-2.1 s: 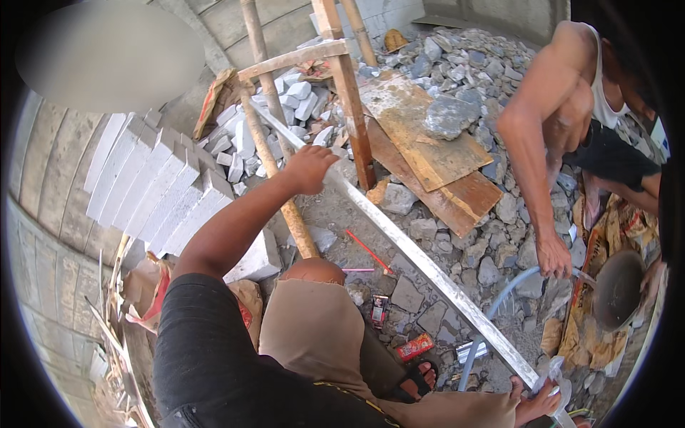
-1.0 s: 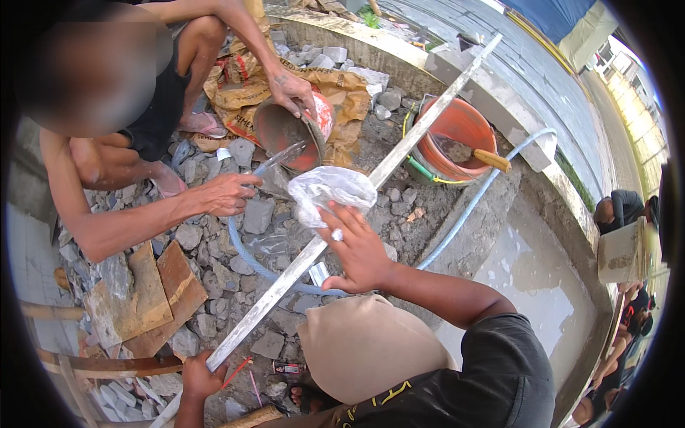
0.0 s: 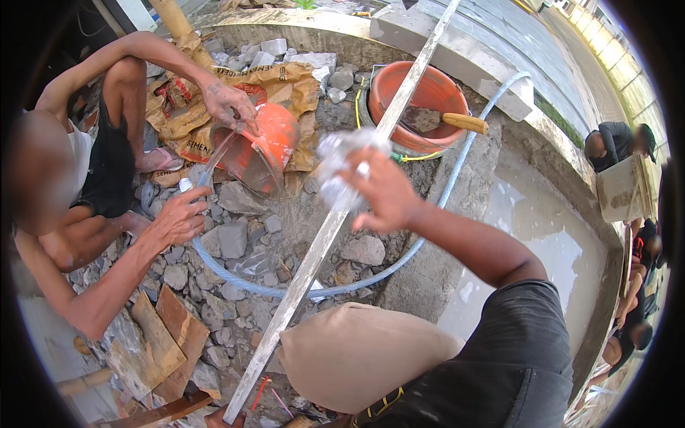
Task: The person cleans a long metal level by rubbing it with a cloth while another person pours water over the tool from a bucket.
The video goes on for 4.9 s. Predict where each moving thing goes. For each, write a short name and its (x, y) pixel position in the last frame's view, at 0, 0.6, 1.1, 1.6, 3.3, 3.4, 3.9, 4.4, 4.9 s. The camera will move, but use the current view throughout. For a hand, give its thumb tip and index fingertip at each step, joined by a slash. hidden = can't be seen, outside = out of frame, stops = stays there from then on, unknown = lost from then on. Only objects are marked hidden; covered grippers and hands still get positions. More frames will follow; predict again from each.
long metal level: (319, 248) (297, 274) (313, 251) (323, 240) (287, 289) (288, 285) (325, 240) (311, 265) (294, 281)
crumpled white cloth: (348, 166) (286, 222) (349, 125) (395, 87) hidden (352, 224) (319, 274) (366, 181) (326, 233)
left hand: (240, 415)/(228, 408) (240, 415)/(229, 408) (243, 411)/(230, 402) (247, 410)/(234, 399) (257, 386)/(229, 381) (256, 385)/(228, 379) (261, 390)/(249, 377) (259, 389)/(253, 376) (254, 389)/(251, 374)
right hand: (349, 226)/(341, 172) (308, 256)/(283, 254) (359, 135)/(366, 128) (402, 93)/(402, 87) (295, 365)/(254, 341) (322, 284)/(296, 234) (298, 346)/(279, 298) (323, 237)/(327, 189) (328, 255)/(312, 210)

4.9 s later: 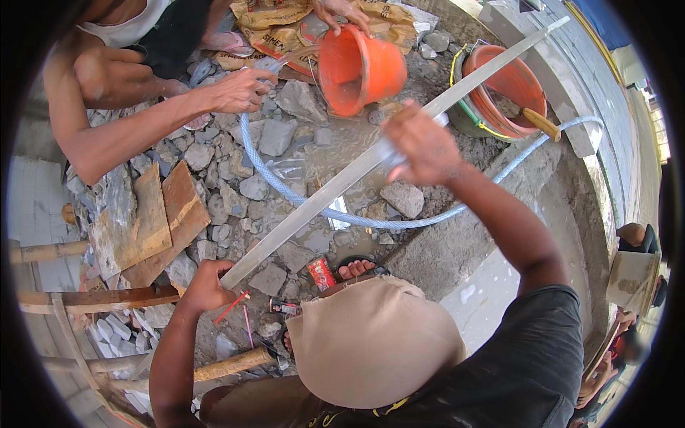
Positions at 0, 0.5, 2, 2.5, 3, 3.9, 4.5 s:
long metal level: (326, 195) (352, 167) (367, 193) (268, 281) (219, 312) (380, 189) (379, 190)
crumpled white cloth: (394, 150) (331, 185) (403, 159) hidden hidden (480, 81) (514, 58)
left hand: (233, 296)/(237, 278) (230, 293)/(237, 286) (277, 293)/(258, 274) (261, 311)/(244, 288) (208, 349)/(195, 333) (250, 328)/(240, 303) (226, 328)/(226, 311)
right hand: (387, 172)/(387, 123) (300, 254)/(300, 188) (391, 182)/(406, 145) (504, 80)/(505, 59) unknown

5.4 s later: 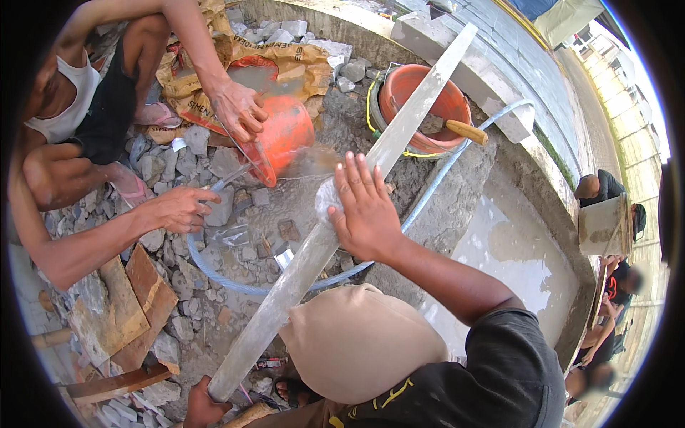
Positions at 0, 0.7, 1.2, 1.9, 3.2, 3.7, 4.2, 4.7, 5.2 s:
long metal level: (312, 257) (308, 259) (299, 257) (304, 245) (282, 293) (296, 281) (337, 254) (360, 228) (372, 230)
crumpled white cloth: (330, 200) (332, 192) (304, 225) (337, 162) (297, 262) (313, 258) (369, 185) (466, 55) (430, 98)
left hand: (229, 407)/(216, 388) (232, 402)/(211, 377) (226, 410)/(221, 378) (225, 409)/(222, 376) (227, 407)/(227, 377) (237, 403)/(225, 370) (233, 401)/(213, 392) (235, 397)/(215, 389) (240, 408)/(222, 390)
right hand: (339, 196)/(351, 156) (346, 187)/(367, 149) (323, 207)/(331, 164) (360, 151)/(379, 118) (320, 262)/(292, 242) (330, 290)/(307, 242) (378, 177)/(372, 159) (463, 46)/(470, 43) (456, 106)/(440, 90)

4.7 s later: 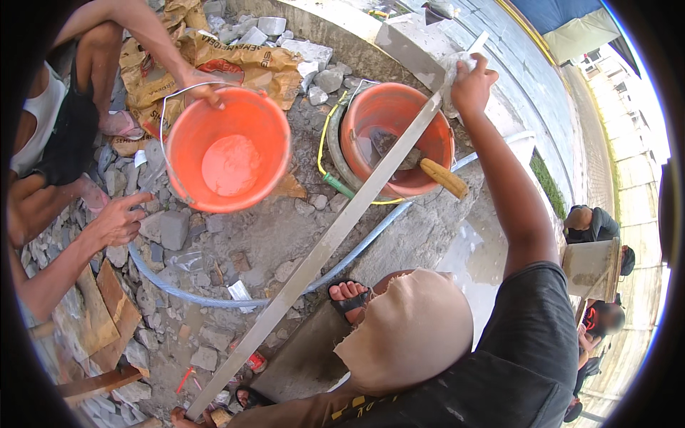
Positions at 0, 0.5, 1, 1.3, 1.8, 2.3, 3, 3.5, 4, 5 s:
long metal level: (319, 255) (332, 252) (305, 253) (305, 254) (326, 255) (326, 262) (312, 294) (306, 306) (300, 302) (286, 239)
crumpled white cloth: (458, 73) (401, 130) (359, 167) (417, 146) (451, 95) (454, 99) (421, 168) (354, 222) (393, 165) (394, 209)
left hand: (194, 409)/(175, 402) (197, 422)/(181, 404) (201, 414)/(187, 400) (202, 411)/(187, 395) (213, 408)/(197, 392) (213, 411)/(198, 393) (215, 414)/(201, 399) (215, 416)/(201, 398) (208, 418)/(201, 401) (189, 412)/(180, 395)
right hand: (456, 62)/(465, 58) (432, 142)/(414, 122) (397, 185)/(380, 166) (435, 147)/(428, 139) (460, 101)/(457, 89) (449, 125)/(442, 115) (428, 207)/(406, 189) (379, 253)/(341, 233) (410, 202)/(376, 183) (405, 178)/(398, 176)

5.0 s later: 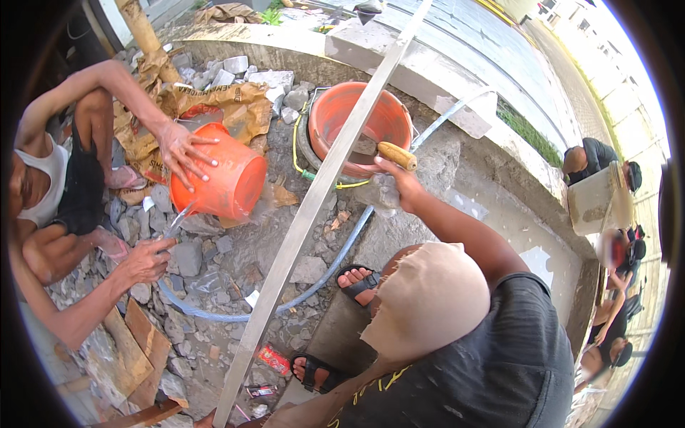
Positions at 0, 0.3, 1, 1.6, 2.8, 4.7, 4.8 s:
long metal level: (293, 241) (287, 219) (273, 207) (318, 232) (323, 232) (332, 224) (329, 226)
crumpled white cloth: (382, 192) (393, 185) (519, 220) (487, 263) (484, 253) (320, 153) (319, 150)
stack of orange and green buckets with trowel: (356, 131) (370, 131) (516, 153) (498, 226) (511, 223) (256, 132) (250, 139)
left hand: (226, 421)/(217, 407) (219, 416)/(209, 404) (205, 412)/(198, 402) (229, 418)/(222, 410) (232, 402)/(228, 373) (296, 350)/(284, 316) (297, 350)/(284, 317)
right hand: (382, 160)/(380, 163) (395, 156)/(393, 155) (543, 195)/(524, 185) (506, 253)/(499, 244) (506, 239)/(489, 235) (294, 111)/(301, 125) (298, 109)/(306, 121)

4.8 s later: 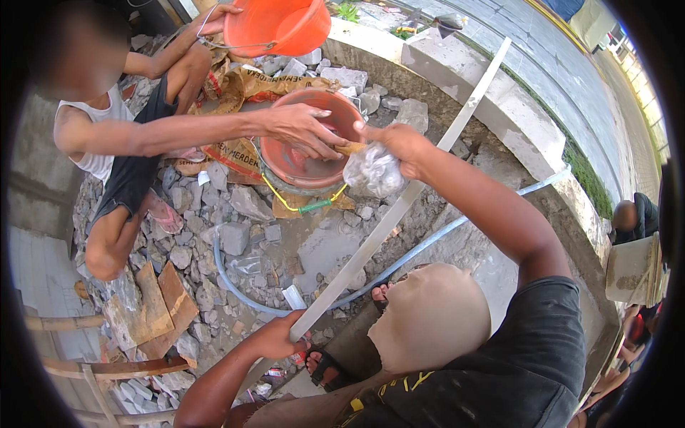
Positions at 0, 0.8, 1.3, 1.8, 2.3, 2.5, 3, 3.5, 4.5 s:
crumpled white cloth: (374, 170) (402, 256) (343, 234) (364, 230) (431, 144) (440, 120) (440, 119) (459, 112) (493, 58)
light blue hose: (391, 270) (375, 286) (367, 286) (379, 276) (411, 252) (418, 245) (428, 235) (457, 212) (508, 149)
left hand: (311, 351)/(308, 317) (239, 274)/(216, 268) (275, 281)/(282, 258) (317, 260)/(326, 237) (383, 205)/(386, 181) (400, 196)/(395, 168) (425, 166)/(422, 138) (424, 189)/(433, 149) (475, 126)/(471, 103)
right hand: (358, 126)/(365, 136) (401, 236)/(397, 229) (353, 227)/(344, 218) (364, 229)/(356, 227) (430, 149)/(439, 142) (435, 134)/(437, 116) (441, 125)/(442, 113) (454, 120)/(464, 102) (487, 66)/(494, 54)

